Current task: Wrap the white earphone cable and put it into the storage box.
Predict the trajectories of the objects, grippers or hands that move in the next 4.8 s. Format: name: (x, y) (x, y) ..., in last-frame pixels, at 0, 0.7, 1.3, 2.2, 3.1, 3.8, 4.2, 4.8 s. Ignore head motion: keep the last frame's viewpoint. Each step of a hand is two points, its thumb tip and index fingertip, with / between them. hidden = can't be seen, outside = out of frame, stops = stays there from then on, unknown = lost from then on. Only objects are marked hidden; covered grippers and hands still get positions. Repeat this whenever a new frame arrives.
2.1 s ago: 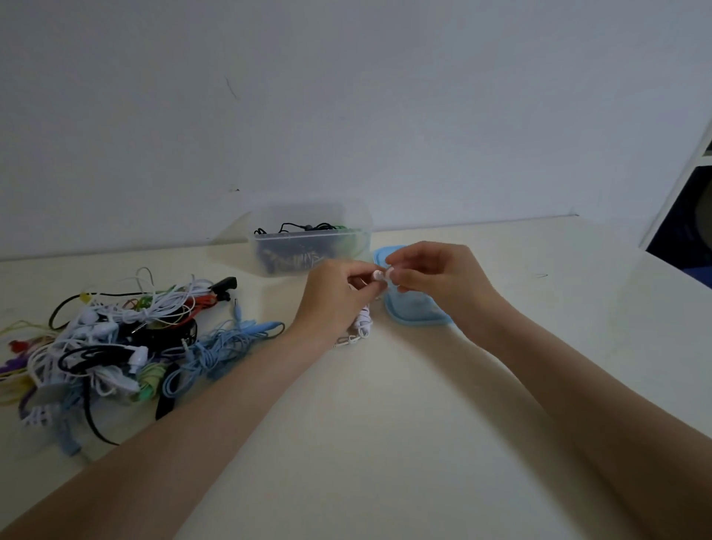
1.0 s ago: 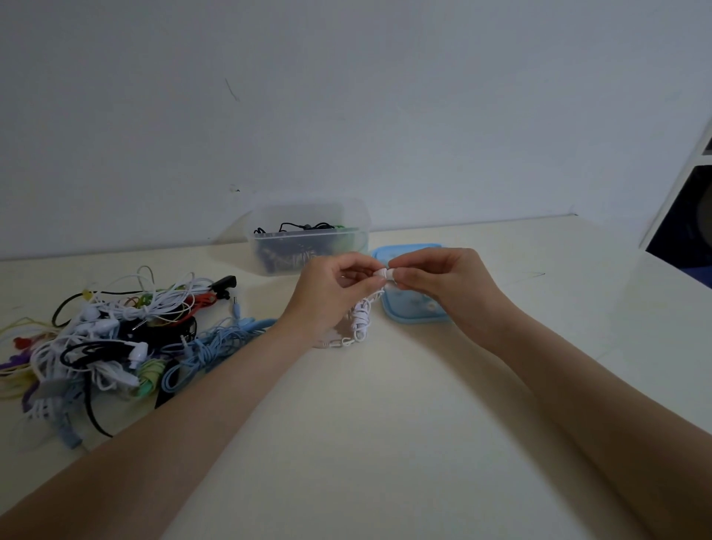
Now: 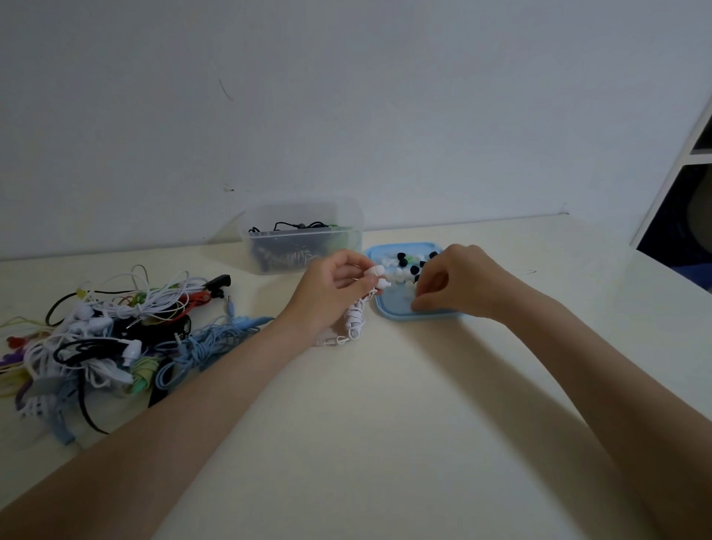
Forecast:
white wired earphones: (355, 316) (356, 310) (358, 311) (357, 315) (361, 311) (301, 168) (289, 244) (289, 244)
blue wired earphones: (206, 344) (206, 344) (206, 344) (206, 344) (206, 344) (206, 344) (206, 344) (223, 299)
white silicone ear tip: (410, 290) (392, 271) (388, 273) (387, 275) (386, 268) hidden hidden hidden
left hand: (380, 277)/(376, 270) (375, 270)/(379, 260) (380, 271)/(383, 257) (381, 277)/(375, 262) (379, 270)/(379, 259) (283, 161)/(278, 156) (282, 205)/(281, 195) (259, 286)/(266, 265)
right hand: (415, 304)/(420, 301) (399, 273)/(396, 265) (395, 273)/(386, 268) (393, 279)/(383, 273) (394, 265)/(388, 264) (320, 186)/(315, 178) (301, 201)/(296, 191) (275, 256)/(269, 258)

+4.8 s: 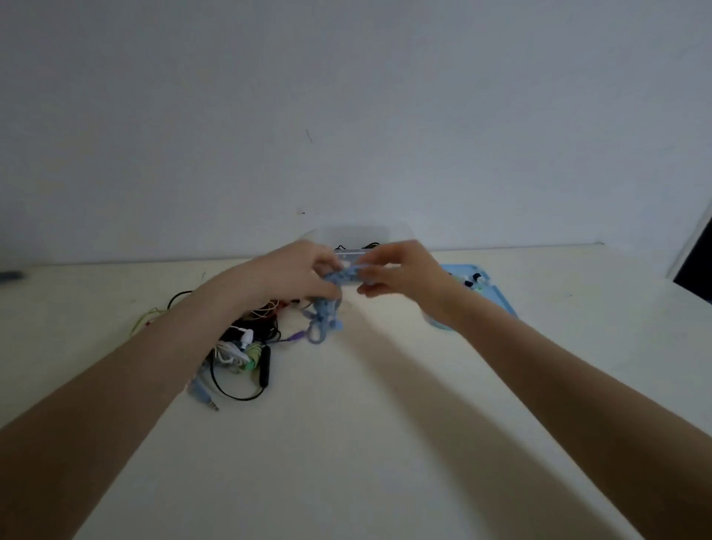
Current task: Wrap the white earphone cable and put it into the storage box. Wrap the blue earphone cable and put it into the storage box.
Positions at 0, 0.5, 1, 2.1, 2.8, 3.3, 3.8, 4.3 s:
blue wired earphones: (329, 301) (400, 271) (376, 285) (404, 306) (407, 317) (412, 316) (428, 315) (428, 315)
left hand: (343, 293)/(348, 277) (396, 253)/(408, 253) (380, 267)/(389, 261) (411, 261)/(414, 253) (425, 288)/(425, 284) (415, 277)/(418, 276) (433, 295)/(438, 286) (431, 294)/(438, 290)
right hand: (356, 271)/(351, 272) (408, 290)/(387, 299) (443, 300)/(438, 298) (417, 294)/(428, 290) (424, 297)/(443, 284) (421, 318)/(430, 308) (471, 284)/(471, 288) (471, 300)/(472, 299)

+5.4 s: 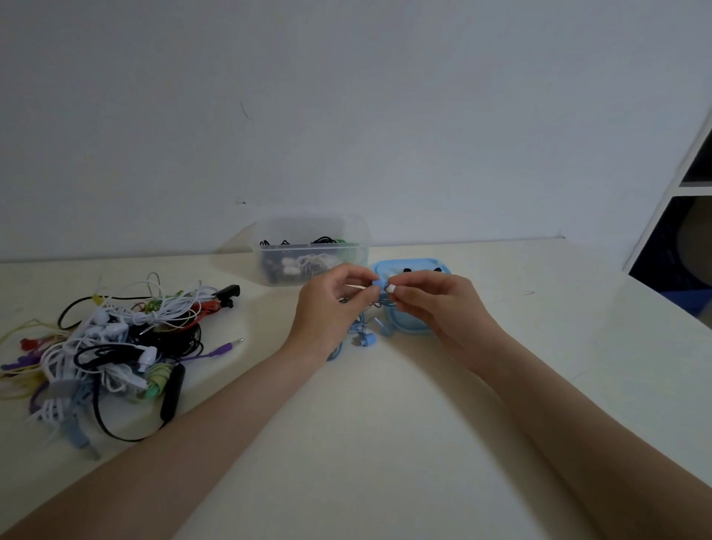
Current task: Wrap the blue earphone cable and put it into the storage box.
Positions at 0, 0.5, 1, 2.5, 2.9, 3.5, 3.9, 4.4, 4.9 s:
left hand: (381, 287)/(381, 279) (385, 291)/(385, 285) (384, 291)/(383, 284) (384, 295)/(388, 289) (379, 298)/(383, 287) (380, 295)/(380, 288) (376, 297)/(376, 288) (379, 301)/(389, 272) (383, 317)/(378, 305)
right hand: (394, 290)/(389, 286) (392, 290)/(390, 283) (395, 292)/(390, 285) (392, 295)/(381, 289) (388, 296)/(380, 291) (387, 293)/(383, 290) (385, 295)/(381, 288) (429, 266)/(419, 267) (432, 297)/(421, 297)

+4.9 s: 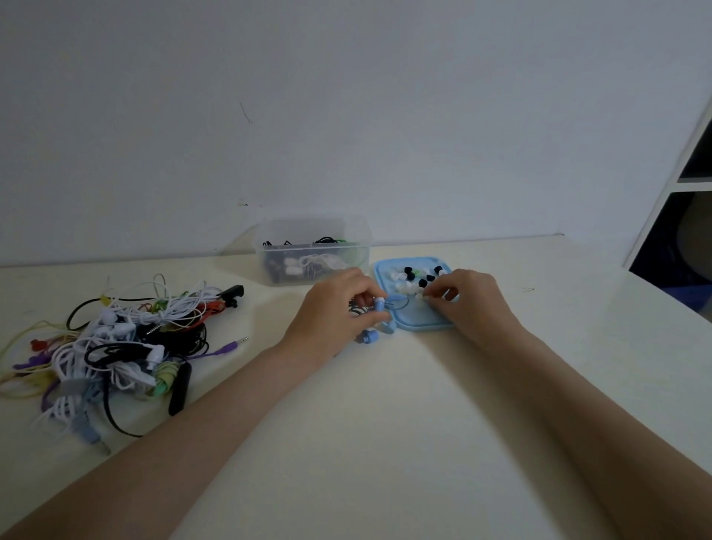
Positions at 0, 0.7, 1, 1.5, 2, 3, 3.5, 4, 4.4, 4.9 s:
blue wired earphones: (367, 317) (359, 322) (353, 324) (353, 326) (350, 326) (354, 327) stops
left hand: (386, 314)/(381, 303) (368, 295)/(378, 287) (374, 287)/(377, 250) (381, 297)/(381, 275) (373, 300)/(385, 279) (379, 299)/(396, 281) (377, 302)/(378, 294) (379, 301)/(380, 293) (378, 301)/(382, 292) (379, 299)/(390, 273)
right hand: (434, 295)/(423, 295) (399, 292)/(396, 292) (394, 291)/(390, 285) (384, 291)/(382, 289) (381, 303)/(381, 293) (391, 291)/(383, 291) (391, 298)/(387, 294) stops

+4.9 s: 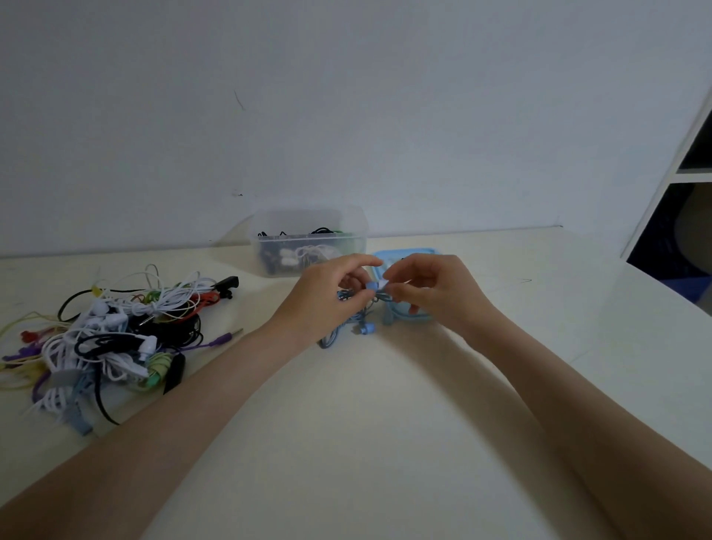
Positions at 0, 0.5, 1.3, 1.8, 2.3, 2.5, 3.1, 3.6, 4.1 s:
blue wired earphones: (352, 315) (356, 314) (348, 314) (355, 295) (357, 291) (357, 291) (361, 298) (351, 307) (348, 311)
left hand: (375, 289)/(385, 263) (376, 298)/(389, 267) (358, 298)/(371, 274) (365, 297)/(386, 277) (372, 291)/(381, 281) (372, 291)/(375, 283) (377, 296)/(377, 289) (371, 289)/(376, 272) (375, 294)/(375, 277)
right hand: (388, 285)/(386, 281) (419, 302)/(424, 298) (369, 329)/(364, 320) (379, 299)/(374, 296) (391, 285)/(392, 280) (389, 280)/(387, 278) (381, 284)/(373, 279) stops

